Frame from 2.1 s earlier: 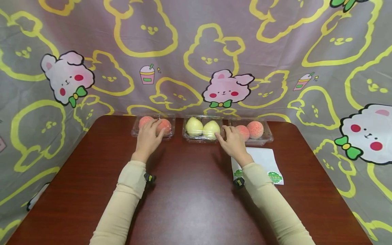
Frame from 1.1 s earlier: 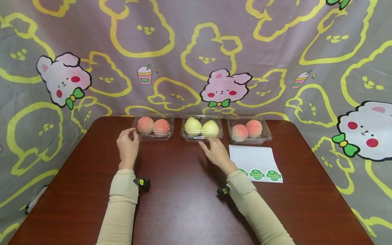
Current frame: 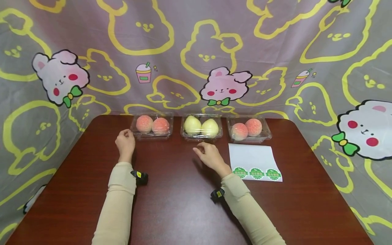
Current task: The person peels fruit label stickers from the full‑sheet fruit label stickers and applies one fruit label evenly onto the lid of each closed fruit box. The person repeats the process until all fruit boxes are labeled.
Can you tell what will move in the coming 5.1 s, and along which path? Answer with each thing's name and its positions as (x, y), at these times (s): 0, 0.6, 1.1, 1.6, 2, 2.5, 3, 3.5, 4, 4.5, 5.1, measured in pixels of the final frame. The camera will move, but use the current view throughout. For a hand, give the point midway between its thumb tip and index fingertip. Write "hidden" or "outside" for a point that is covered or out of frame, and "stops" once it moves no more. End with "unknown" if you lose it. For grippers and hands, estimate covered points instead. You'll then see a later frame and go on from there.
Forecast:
clear plastic box of two peaches: (152, 126) (152, 127) (151, 129) (152, 132) (151, 135) (151, 135) (151, 136) (151, 136) (151, 140) (153, 146) (154, 147)
left hand: (128, 131) (127, 133) (126, 136) (126, 139) (126, 142) (124, 138) (125, 138) (125, 138) (126, 141) (129, 146) (132, 144)
right hand: (195, 148) (195, 148) (193, 150) (191, 151) (185, 154) (175, 150) (172, 144) (170, 145) (170, 150) (173, 157) (175, 153)

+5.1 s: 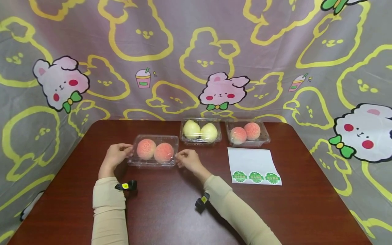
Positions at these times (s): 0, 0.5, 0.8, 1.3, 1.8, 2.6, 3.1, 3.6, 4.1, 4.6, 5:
clear plastic box of two peaches: (154, 150) (154, 153) (157, 155) (162, 156) (167, 158) (177, 158) (182, 158) (187, 159) (193, 159) (197, 158) (200, 158)
left hand: (131, 148) (132, 152) (134, 154) (139, 156) (144, 157) (154, 158) (159, 157) (162, 158) (169, 158) (173, 157) (176, 157)
right hand: (175, 157) (176, 160) (178, 162) (184, 164) (190, 165) (201, 166) (206, 166) (210, 166) (217, 166) (221, 165) (224, 164)

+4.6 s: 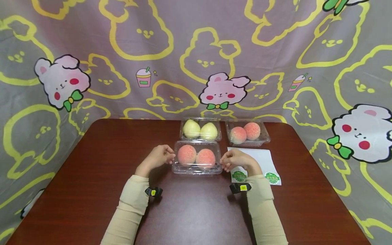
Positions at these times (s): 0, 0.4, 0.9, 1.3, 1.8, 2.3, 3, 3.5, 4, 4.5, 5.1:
white sheet of green fruit labels: (254, 166) (254, 166) (254, 166) (254, 166) (254, 166) (253, 165) (251, 164) (250, 163) (250, 165) (254, 159) (254, 149)
round green fruit label sticker: (239, 177) (239, 177) (239, 177) (239, 177) (239, 177) (239, 176) (237, 174) (236, 172) (239, 173) (239, 170) (236, 160)
right hand: (221, 164) (224, 163) (235, 159) (252, 156) (265, 160) (266, 162) (267, 165) (269, 164) (271, 159) (273, 151) (274, 144)

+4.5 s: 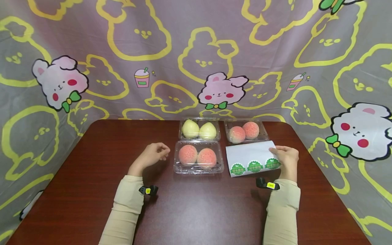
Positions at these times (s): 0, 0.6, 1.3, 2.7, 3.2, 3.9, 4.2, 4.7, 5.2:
white sheet of green fruit labels: (253, 159) (252, 149) (242, 138) (218, 137) (216, 139) (215, 139) stops
round green fruit label sticker: (238, 169) (235, 159) (223, 147) (200, 147) (197, 144) (195, 142) (193, 142) (191, 143) (191, 145)
left hand: (168, 151) (169, 151) (177, 146) (192, 149) (189, 146) (188, 138) (188, 138) (190, 140) (190, 142)
right hand: (272, 150) (273, 144) (264, 134) (240, 131) (230, 137) (229, 135) (228, 135) stops

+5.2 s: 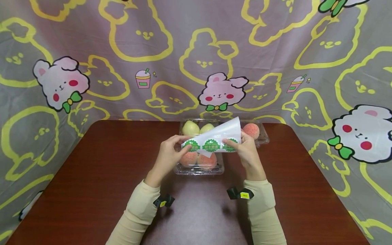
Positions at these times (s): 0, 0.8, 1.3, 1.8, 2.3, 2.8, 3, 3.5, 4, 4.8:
white sheet of green fruit labels: (214, 137) (217, 135) (217, 136) (217, 138) (216, 138) (218, 137) (219, 137) (222, 136) (226, 135) (250, 144)
round green fruit label sticker: (191, 146) (193, 145) (194, 145) (195, 144) (197, 145) (199, 144) (201, 145) (201, 145) (200, 144) (195, 141)
right hand: (225, 137) (226, 137) (226, 137) (227, 138) (228, 137) (232, 136) (233, 136) (236, 135) (239, 134) (262, 142)

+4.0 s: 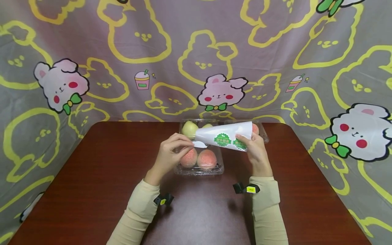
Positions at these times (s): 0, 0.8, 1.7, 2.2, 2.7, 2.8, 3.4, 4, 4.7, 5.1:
white sheet of green fruit labels: (225, 135) (249, 144) (250, 162) stops
round green fruit label sticker: (199, 144) (195, 142) (192, 143) (191, 144) (191, 144) (191, 143) (193, 146) (193, 147) (195, 149) (196, 151)
right hand: (238, 134) (260, 141) (263, 164) (266, 163) (270, 160) (272, 158) (267, 148) (240, 147) (223, 153) (222, 156)

